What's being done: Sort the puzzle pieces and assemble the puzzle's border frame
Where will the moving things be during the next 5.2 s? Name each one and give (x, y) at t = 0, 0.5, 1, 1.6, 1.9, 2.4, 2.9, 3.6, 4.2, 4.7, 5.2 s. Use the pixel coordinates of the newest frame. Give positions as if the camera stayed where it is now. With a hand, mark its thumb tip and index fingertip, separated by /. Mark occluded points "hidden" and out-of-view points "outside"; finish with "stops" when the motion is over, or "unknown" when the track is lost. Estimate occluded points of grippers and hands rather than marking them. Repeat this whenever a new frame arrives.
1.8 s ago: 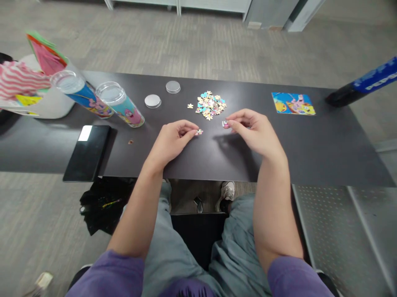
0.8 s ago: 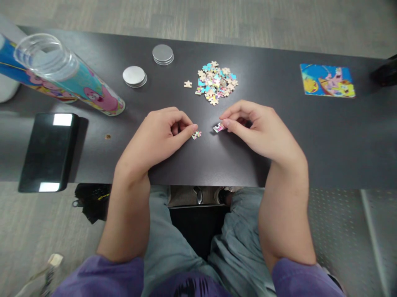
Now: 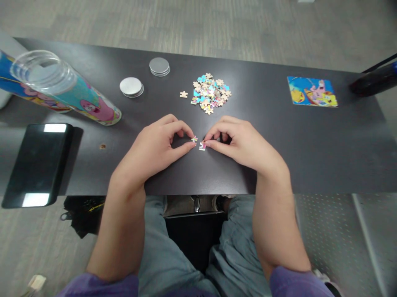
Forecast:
yellow puzzle piece: hidden hidden (205, 125) (202, 133) (202, 132) (204, 132) (202, 130) (236, 126) stops
blue and purple puzzle piece: hidden hidden (213, 125) (211, 131) (215, 129) (218, 130) (220, 132) (246, 129) hidden hidden hidden
red and teal puzzle piece: hidden hidden hidden hidden hidden hidden hidden hidden (216, 103) (217, 112) (217, 123)
left hand: (193, 143)/(191, 141) (192, 141)/(189, 138) (191, 137)/(189, 134) (194, 134)/(195, 135) (198, 136)/(203, 132) (198, 136)/(204, 132) (186, 131)/(190, 126) (202, 143)/(192, 126) (198, 139)/(194, 126) stops
right hand: (206, 142)/(208, 146) (209, 129)/(202, 114) (212, 130)/(207, 129) (208, 136)/(210, 135) (214, 134)/(210, 135) (221, 134)/(211, 132) (227, 141)/(214, 130) (231, 140)/(227, 125) (209, 130)/(206, 111) (218, 127)/(211, 123) (216, 133)/(206, 125)

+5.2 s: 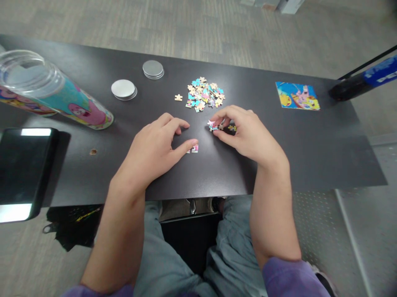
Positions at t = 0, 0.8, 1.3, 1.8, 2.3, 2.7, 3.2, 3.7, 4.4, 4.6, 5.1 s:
red and teal puzzle piece: (212, 126) (206, 141) (205, 144) (210, 147) (222, 144) (233, 146) stops
green and yellow puzzle piece: hidden (210, 141) (214, 141) (222, 146) (228, 142) hidden hidden hidden (241, 145) stops
pink puzzle piece: hidden (211, 123) (211, 123) (211, 123) (211, 123) (213, 122) (213, 123) (212, 124) (229, 133) (231, 134) (234, 134)
pink puzzle piece with tan back: hidden hidden (220, 124) (220, 124) (220, 124) (223, 122) (225, 125) (228, 131) (235, 138) stops
left hand: (192, 141)/(187, 130) (198, 145)/(198, 134) (200, 146)/(203, 142) (203, 155)/(206, 149) (244, 187)/(231, 152) (228, 161)/(226, 138) (216, 149)/(217, 127) (215, 149)/(216, 127) (235, 163)/(231, 136) (241, 164)/(233, 136) (173, 123)/(171, 118)
right hand: (211, 136)/(202, 128) (214, 142)/(210, 136) (216, 147)/(217, 142) (235, 146)/(233, 140) (236, 132)/(228, 129) (220, 131)/(211, 123) (220, 132)/(217, 129) (230, 141)/(230, 136) (239, 123)/(236, 125) (226, 119)/(225, 119) (200, 114)/(201, 111)

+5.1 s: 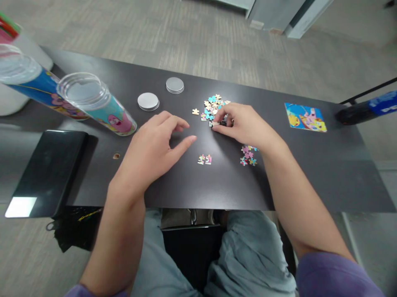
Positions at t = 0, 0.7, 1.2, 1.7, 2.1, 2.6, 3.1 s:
teal puzzle piece: (212, 124) (211, 124) (204, 146) (202, 148) (194, 147) stops
red and white puzzle piece: hidden hidden (211, 123) (211, 123) (207, 134) (208, 146) (208, 146)
tan-backed puzzle piece: hidden (204, 119) (204, 119) (204, 119) (202, 128) (200, 132) (205, 139)
left hand: (191, 137)/(189, 131) (196, 141)/(195, 137) (198, 148)/(201, 140) (204, 157)/(208, 151) (198, 152)/(199, 149) (201, 152)/(198, 129) (200, 146)/(193, 122)
right hand: (213, 128)/(214, 126) (213, 128)/(215, 126) (215, 122)/(221, 122) (211, 126)/(211, 124) (211, 136)/(209, 134) (211, 142)/(210, 140) (208, 136)/(200, 137)

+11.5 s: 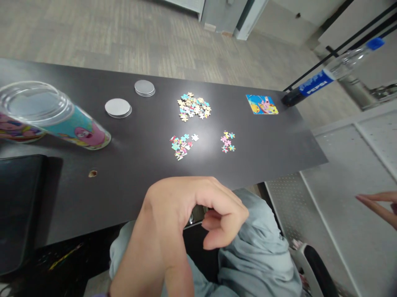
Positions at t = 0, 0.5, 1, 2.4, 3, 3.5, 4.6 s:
light pink puzzle piece: hidden hidden hidden (186, 124) (191, 131) (216, 136) (216, 136)
pale lilac puzzle piece: hidden hidden hidden hidden hidden (206, 112) (202, 121)

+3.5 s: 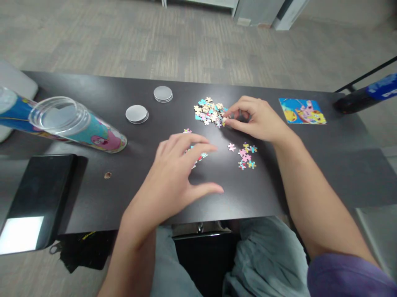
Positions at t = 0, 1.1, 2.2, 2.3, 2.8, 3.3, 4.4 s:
pale lilac puzzle piece: (224, 120) (218, 130) (226, 146) stops
left hand: (221, 192)/(219, 156) (203, 150)/(199, 141) (201, 109)/(199, 113) (202, 110)/(200, 115) (208, 128)/(198, 123) (203, 148)/(200, 127) (215, 138)/(214, 135)
right hand: (224, 124)/(222, 121) (216, 135)/(218, 130) (221, 126)/(222, 124) (220, 125)/(223, 126) (229, 114)/(223, 115) (222, 121)/(221, 121) (224, 123)/(224, 120)

